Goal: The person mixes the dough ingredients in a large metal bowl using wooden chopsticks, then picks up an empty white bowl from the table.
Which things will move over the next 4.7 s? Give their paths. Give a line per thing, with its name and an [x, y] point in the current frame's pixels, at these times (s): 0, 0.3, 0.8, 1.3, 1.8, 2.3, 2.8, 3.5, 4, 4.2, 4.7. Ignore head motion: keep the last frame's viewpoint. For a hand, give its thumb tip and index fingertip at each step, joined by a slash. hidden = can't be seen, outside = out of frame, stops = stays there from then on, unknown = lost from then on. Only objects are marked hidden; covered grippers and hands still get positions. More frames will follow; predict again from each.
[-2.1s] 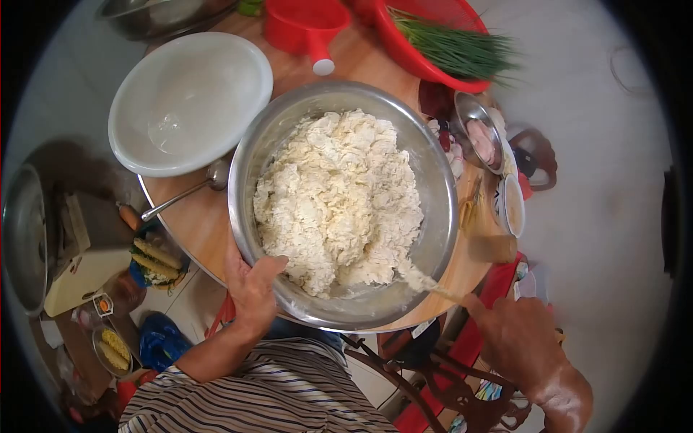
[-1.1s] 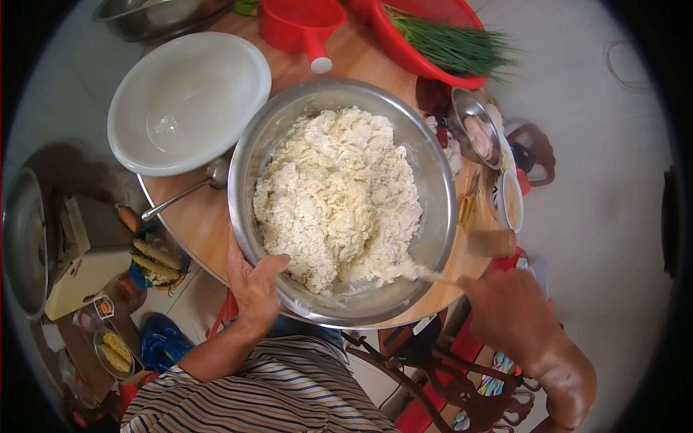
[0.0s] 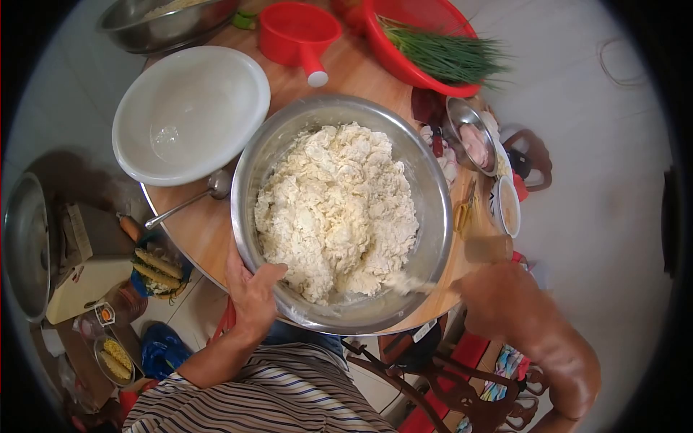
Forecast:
pair of wooden chopsticks: [442, 287] [435, 295] [449, 246] [444, 263] [447, 260] [449, 259] [446, 267] [429, 298] [393, 310] [355, 290] [379, 233]
right hand: [468, 301]/[471, 305] [468, 299]/[468, 297] [476, 264]/[475, 264] [470, 280]/[469, 280] [460, 301]/[462, 293] [468, 279]/[467, 282] [463, 290]/[461, 290] [461, 309]/[458, 305] [435, 318]/[418, 306] [393, 311]/[374, 289] [407, 255]/[400, 250]

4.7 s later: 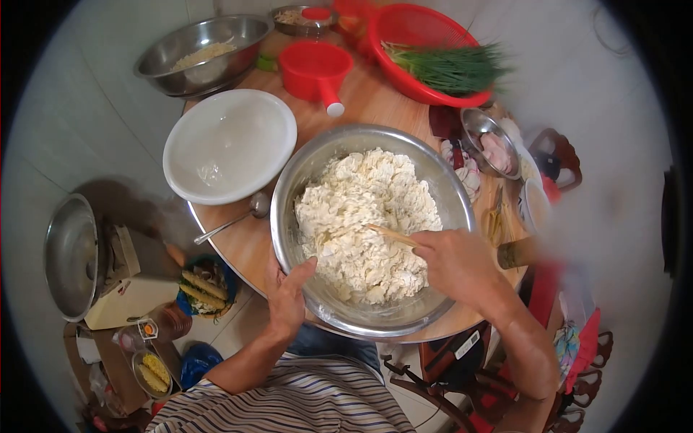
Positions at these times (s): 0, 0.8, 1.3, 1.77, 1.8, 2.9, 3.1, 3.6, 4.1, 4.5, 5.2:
large metal mixing bowl with dough: [374, 231] [382, 231] [396, 227] [397, 227] [397, 227] [395, 224] [398, 221] [397, 219] stops
pair of wooden chopsticks: [401, 238] [405, 264] [431, 292] [412, 255] [417, 251] [463, 261] [469, 284] [487, 277] [469, 285] [468, 288] [475, 286]
left hand: [314, 263]/[298, 231] [317, 266]/[306, 242] [316, 210]/[308, 186] [330, 238]/[318, 202] [331, 239]/[320, 202] [336, 237]/[321, 217] [345, 241]/[328, 222] stops
right hand: [427, 255]/[421, 252] [443, 287]/[435, 278] [462, 307]/[458, 299] [439, 274]/[431, 268] [443, 269]/[436, 265] [496, 267]/[489, 268] [503, 300]/[490, 281] [515, 298]/[509, 283] [501, 299]/[492, 288] [501, 303]/[493, 294] [505, 293]/[507, 290]

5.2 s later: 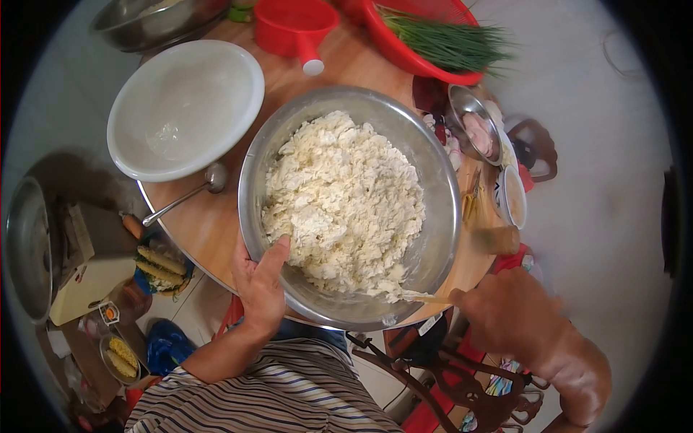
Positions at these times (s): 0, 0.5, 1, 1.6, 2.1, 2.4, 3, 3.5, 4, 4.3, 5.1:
pair of wooden chopsticks: [440, 300] [438, 294] [402, 307] [460, 253] [438, 287] [377, 266] [394, 294] [399, 265] [372, 286] [379, 296] [390, 317]
left hand: [285, 239]/[271, 211] [288, 240]/[274, 209] [288, 238]/[275, 210] [288, 241]/[274, 209] [287, 237]/[278, 209] [290, 240]/[273, 206] [285, 235]/[275, 210] [272, 231]/[270, 221] [266, 236]/[263, 223] stops
right hand: [475, 314]/[477, 310] [474, 311]/[472, 310] [448, 333]/[445, 323] [485, 271]/[488, 272] [469, 301]/[466, 298] [418, 286]/[398, 266] [434, 307]/[416, 289] [436, 286]/[421, 260] [423, 312]/[412, 300] [427, 320]/[413, 302] [416, 348]/[401, 315]

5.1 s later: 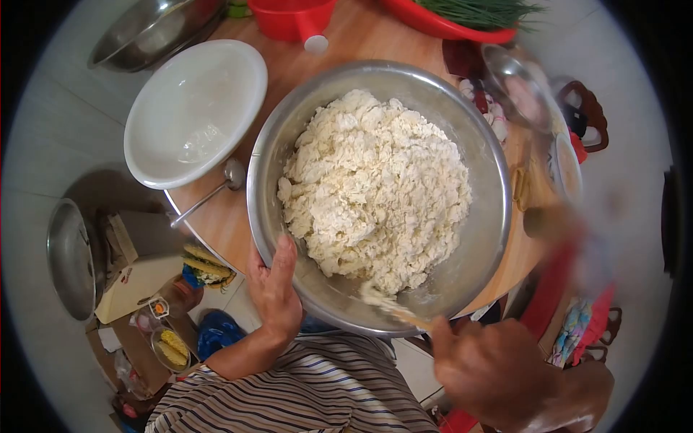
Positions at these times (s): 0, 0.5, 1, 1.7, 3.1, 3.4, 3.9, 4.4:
large metal mixing bowl with dough: [379, 198] [376, 199] [390, 205] [392, 209] [386, 217] [386, 216] stops
pair of wooden chopsticks: [418, 322] [399, 319] [392, 304] [378, 256] [456, 200] [463, 194] [385, 201] [468, 208]
left hand: [281, 236]/[281, 222] [282, 238]/[279, 216] [297, 263]/[293, 236] [294, 194]/[288, 162] [284, 214]/[299, 194] stops
right hand: [445, 359]/[432, 320] [424, 354]/[414, 320] [442, 334]/[435, 314] [413, 291]/[403, 256] [483, 225]/[478, 222] [510, 220]/[501, 215] [424, 212]/[433, 212] [526, 237]/[515, 223]

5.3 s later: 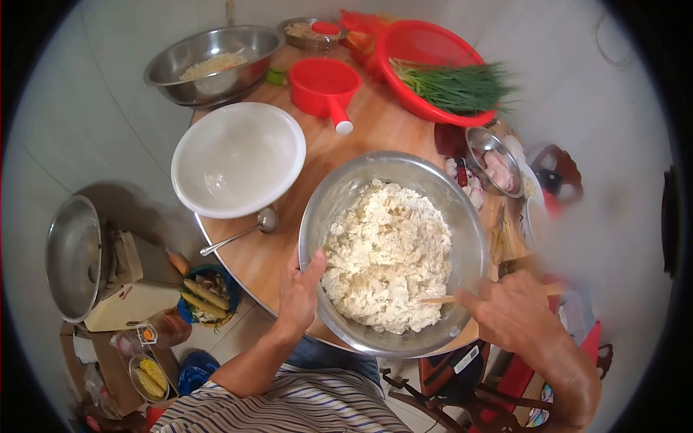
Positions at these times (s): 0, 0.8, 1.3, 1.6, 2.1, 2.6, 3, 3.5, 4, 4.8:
pair of wooden chopsticks: [455, 299] [446, 250] [407, 270] [423, 316] [438, 292] [464, 243] [434, 226] [447, 295] [405, 296] [439, 316]
left hand: [319, 249]/[327, 242] [321, 249]/[324, 238] [322, 246]/[330, 238] [321, 247]/[326, 238] [329, 256]/[328, 240] stops
right hand: [481, 313]/[475, 298] [468, 266]/[467, 264] [428, 286]/[424, 282] [449, 341]/[437, 317] [455, 306]/[445, 290] [479, 259]/[471, 246] [453, 237]/[448, 237] [474, 308]/[459, 295] [434, 308]/[418, 293] [468, 324]/[458, 319]

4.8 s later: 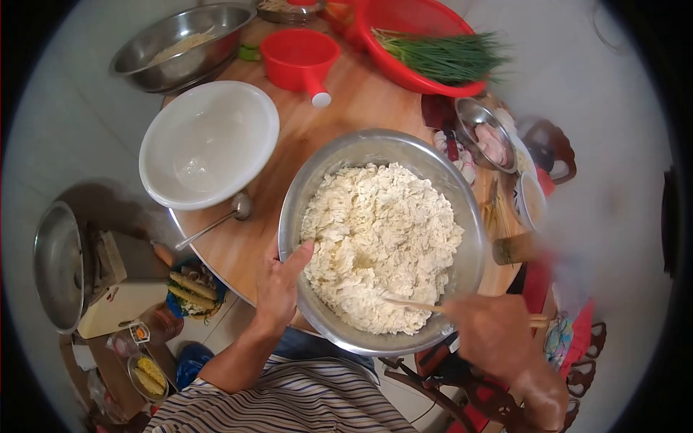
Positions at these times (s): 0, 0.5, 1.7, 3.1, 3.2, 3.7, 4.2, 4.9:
pair of wooden chopsticks: [432, 307] [406, 237] [481, 276] [420, 286] [414, 272] [478, 246] [426, 265] [401, 181]
right hand: [464, 316]/[454, 310] [430, 249]/[421, 248] [509, 286]/[504, 283] [447, 294]/[436, 285] [440, 281]/[429, 275] [495, 263]/[492, 265] [449, 275]/[442, 265] [428, 195]/[415, 188]

